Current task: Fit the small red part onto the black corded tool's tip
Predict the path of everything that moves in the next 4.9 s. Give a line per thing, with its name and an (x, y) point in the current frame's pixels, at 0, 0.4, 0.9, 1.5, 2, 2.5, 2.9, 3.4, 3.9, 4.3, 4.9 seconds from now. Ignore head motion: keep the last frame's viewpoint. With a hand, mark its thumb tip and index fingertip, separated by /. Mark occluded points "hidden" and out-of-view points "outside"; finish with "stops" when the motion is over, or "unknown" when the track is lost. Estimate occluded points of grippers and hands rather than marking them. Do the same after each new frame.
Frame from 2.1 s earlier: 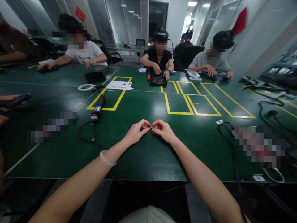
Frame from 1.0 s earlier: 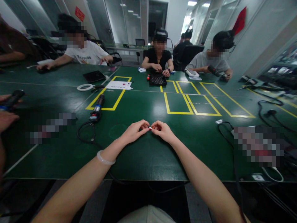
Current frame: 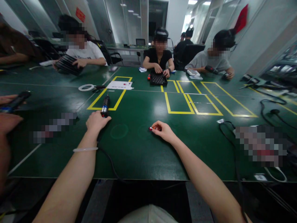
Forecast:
black corded electric screwdriver: (105, 108) (142, 116) (152, 119) (152, 119) (152, 118) (134, 111) (108, 107) (101, 107) stops
small red part: (150, 129) (151, 128) (153, 130) (150, 130) (149, 130) hidden hidden hidden hidden (122, 112) (150, 129)
left hand: (111, 116)/(103, 113) (144, 127)/(140, 118) (150, 134)/(151, 119) (152, 133)/(151, 120) (151, 131)/(151, 119) (134, 121)/(132, 111) (110, 115)/(105, 109) (104, 116)/(98, 112) (102, 115)/(97, 115) (124, 113)/(125, 113) (151, 130)/(153, 121)

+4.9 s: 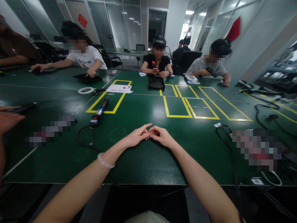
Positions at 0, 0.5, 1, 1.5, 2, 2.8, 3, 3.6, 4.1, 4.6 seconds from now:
black corded electric screwdriver: (101, 111) (101, 111) (101, 111) (101, 111) (101, 111) (104, 110) (113, 113) (148, 122) stops
left hand: (150, 134)/(152, 124) (150, 133)/(151, 131) (150, 133)/(151, 131) (149, 133)/(151, 131) (149, 130)/(149, 129) (110, 120)/(102, 116) (118, 121)/(111, 118) (149, 135)/(147, 122) (150, 135)/(148, 123) (151, 133)/(148, 123)
right hand: (150, 136)/(149, 133) (151, 133)/(151, 131) (151, 132)/(150, 131) (152, 129)/(152, 131) (151, 132)/(152, 130) stops

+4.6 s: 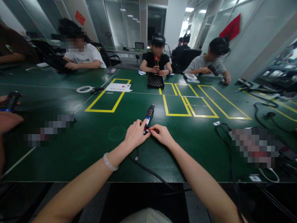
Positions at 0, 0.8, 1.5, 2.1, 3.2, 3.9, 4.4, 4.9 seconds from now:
black corded electric screwdriver: (148, 120) (135, 115) (99, 110) stops
small red part: (148, 130) (132, 124) hidden hidden (149, 130) stops
left hand: (150, 132)/(147, 121) (136, 125)/(133, 115) (100, 118)/(94, 112) (99, 115)/(94, 115) (149, 133)/(150, 129) (149, 132)/(150, 131) (121, 114)/(119, 109) (104, 120)/(97, 114)

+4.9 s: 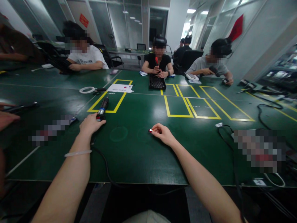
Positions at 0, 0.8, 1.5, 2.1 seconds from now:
black corded electric screwdriver: (102, 111) (146, 119) (150, 120) (151, 119)
left hand: (106, 120)/(99, 115) (148, 132)/(144, 121) (153, 134)/(149, 122) (152, 132)/(150, 121)

